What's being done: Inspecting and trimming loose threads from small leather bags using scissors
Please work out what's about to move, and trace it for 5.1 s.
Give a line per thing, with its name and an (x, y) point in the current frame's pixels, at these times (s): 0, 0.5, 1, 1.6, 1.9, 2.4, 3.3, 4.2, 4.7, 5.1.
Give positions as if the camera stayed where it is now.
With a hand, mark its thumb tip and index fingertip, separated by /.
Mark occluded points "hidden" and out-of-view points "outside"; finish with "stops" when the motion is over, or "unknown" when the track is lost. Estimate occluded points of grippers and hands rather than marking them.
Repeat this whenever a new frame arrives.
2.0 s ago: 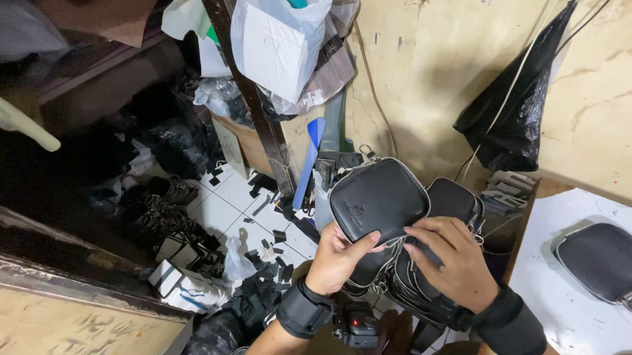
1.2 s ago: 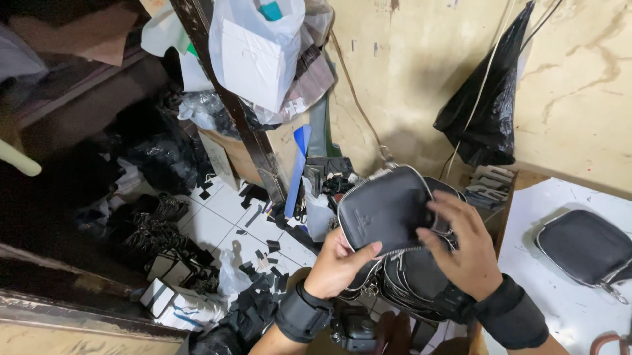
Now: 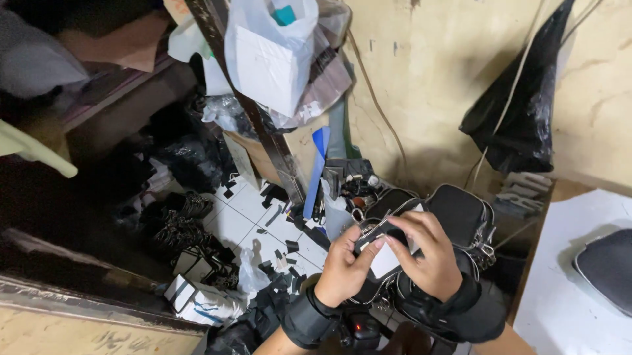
black leather bag panel with zipper edge: (388, 247) (395, 256) (393, 258) (392, 262) (391, 263) (391, 264) (392, 267) (395, 268) (391, 273) (388, 273)
left hand: (381, 245)/(382, 235) (382, 244)/(385, 236) (379, 248)/(385, 238) (380, 250)/(386, 238) (377, 249)/(383, 241) (379, 249)/(383, 242) (383, 254)/(386, 245) (384, 265)/(388, 254) (378, 265)/(377, 259) (375, 265)/(377, 260)
right hand: (388, 242)/(390, 219) (404, 239)/(402, 219) (407, 236)/(404, 220) (405, 242)/(403, 228) (410, 238)/(410, 224) (404, 240)/(405, 229) (400, 246)/(393, 228) (400, 261)/(389, 242) (399, 263)/(387, 243) (401, 252)/(399, 241)

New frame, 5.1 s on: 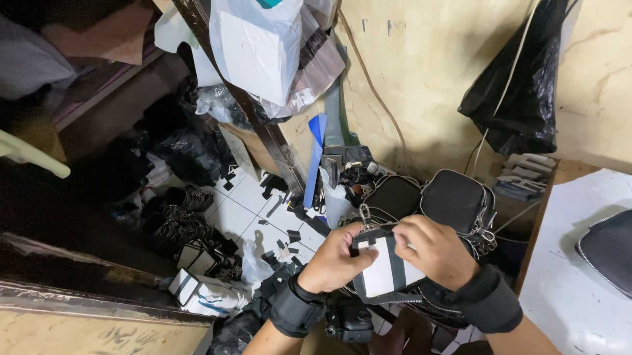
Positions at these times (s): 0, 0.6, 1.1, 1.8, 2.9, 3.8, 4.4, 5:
left hand: (374, 256)/(376, 251) (373, 257)/(376, 249) (373, 251)/(379, 239) (372, 247)/(377, 230) (376, 247)/(379, 227) (375, 248)/(380, 231) stops
right hand: (400, 241)/(398, 230) (391, 248)/(386, 236) (403, 243)/(404, 233) (397, 239)/(393, 224) (397, 237)/(395, 226) (393, 239)/(392, 225) (396, 236)/(393, 225) (402, 235)/(400, 227)

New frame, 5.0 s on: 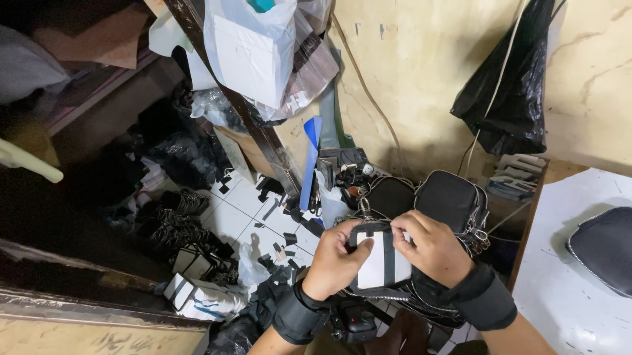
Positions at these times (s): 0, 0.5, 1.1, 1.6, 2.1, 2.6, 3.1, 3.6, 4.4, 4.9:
black leather bag panel with zipper edge: (381, 257) (377, 257) (381, 256) (381, 257) (387, 259) (398, 259) (408, 257) (419, 228) (386, 151) (371, 168)
left hand: (368, 245)/(374, 232) (364, 243)/(371, 232) (369, 245)/(374, 231) (365, 243)/(372, 229) (363, 242)/(370, 226) (368, 242)/(373, 223) (370, 239)/(374, 222) (384, 236)/(397, 217) (346, 160)/(343, 143) (344, 169)/(348, 161)
right hand: (399, 236)/(396, 227) (397, 234)/(396, 222) (394, 233)/(390, 228) (401, 234)/(399, 226) (409, 228)/(410, 226) (400, 228)/(400, 224) (405, 233)/(409, 232) (415, 227)/(411, 215) (471, 204)/(473, 185) (449, 213)/(451, 196)

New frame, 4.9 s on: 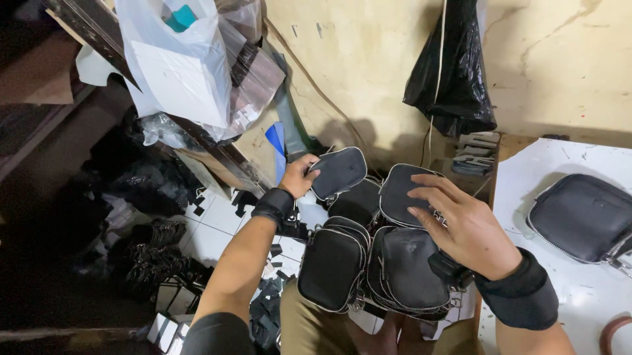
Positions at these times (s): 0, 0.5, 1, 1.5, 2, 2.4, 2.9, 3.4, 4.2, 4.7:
black leather bag panel with zipper edge: (338, 173) (330, 172) (355, 205) stops
black leather bag panel with zipper edge: (331, 268) (331, 268) (331, 268) (331, 268) (338, 255) (335, 261) (341, 253) (342, 253) (340, 274) (352, 272)
left hand: (315, 173)/(317, 164) (312, 158)/(322, 153) (372, 193)/(376, 200) (341, 191)/(349, 177) (356, 316)/(354, 265) (342, 289)/(345, 282) (356, 280)/(350, 271) (305, 240)/(302, 241) (334, 242)/(338, 238) (347, 248)/(352, 240)
right hand: (416, 214)/(414, 196) (414, 214)/(412, 196) (415, 217)/(414, 198) (405, 220)/(403, 202) (389, 233)/(385, 219) (389, 236)/(386, 221) (387, 236)/(385, 222) (382, 237)/(383, 184) (364, 250)/(367, 236) (365, 249)/(363, 237)

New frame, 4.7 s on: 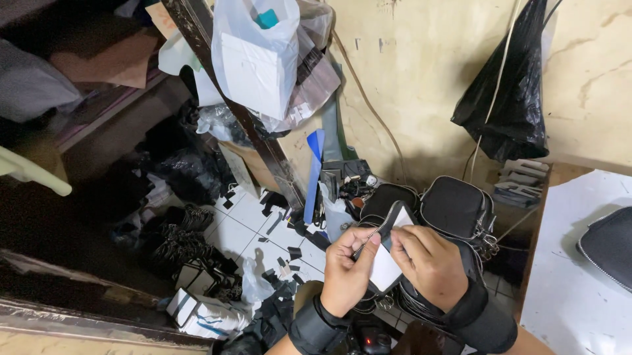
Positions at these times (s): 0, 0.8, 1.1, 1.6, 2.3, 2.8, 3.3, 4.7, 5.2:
black leather bag panel with zipper edge: (387, 251) (380, 259) (378, 260) (377, 268) (376, 274) (378, 275) stops
right hand: (395, 245)/(395, 232) (403, 247)/(399, 238) (392, 251)/(393, 231) (395, 253)/(392, 239) (399, 252)/(390, 237) (398, 250)/(393, 235) (397, 249)/(395, 233) (393, 253)/(391, 242) (392, 245)/(389, 244)

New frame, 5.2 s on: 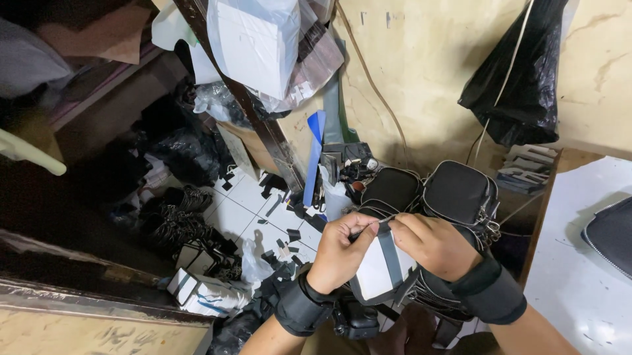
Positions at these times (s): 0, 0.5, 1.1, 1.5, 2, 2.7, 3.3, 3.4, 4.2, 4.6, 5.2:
black leather bag panel with zipper edge: (382, 262) (381, 262) (380, 262) (381, 261) (387, 252) (388, 247) stops
left hand: (375, 229)/(382, 224) (372, 227)/(379, 224) (373, 228)/(381, 225) (372, 227)/(379, 225) (370, 230)/(368, 209) (370, 233)/(375, 229) (370, 234)/(374, 230) (372, 234)/(376, 231) stops
right hand: (394, 229)/(391, 228) (392, 232)/(389, 228) (393, 226)/(398, 231) (393, 226)/(399, 230) (406, 227)/(402, 209) (405, 222)/(403, 215) (400, 228)/(395, 215) (401, 227)/(394, 214) (396, 231)/(392, 219) (399, 231)/(394, 219) (395, 236)/(390, 219)

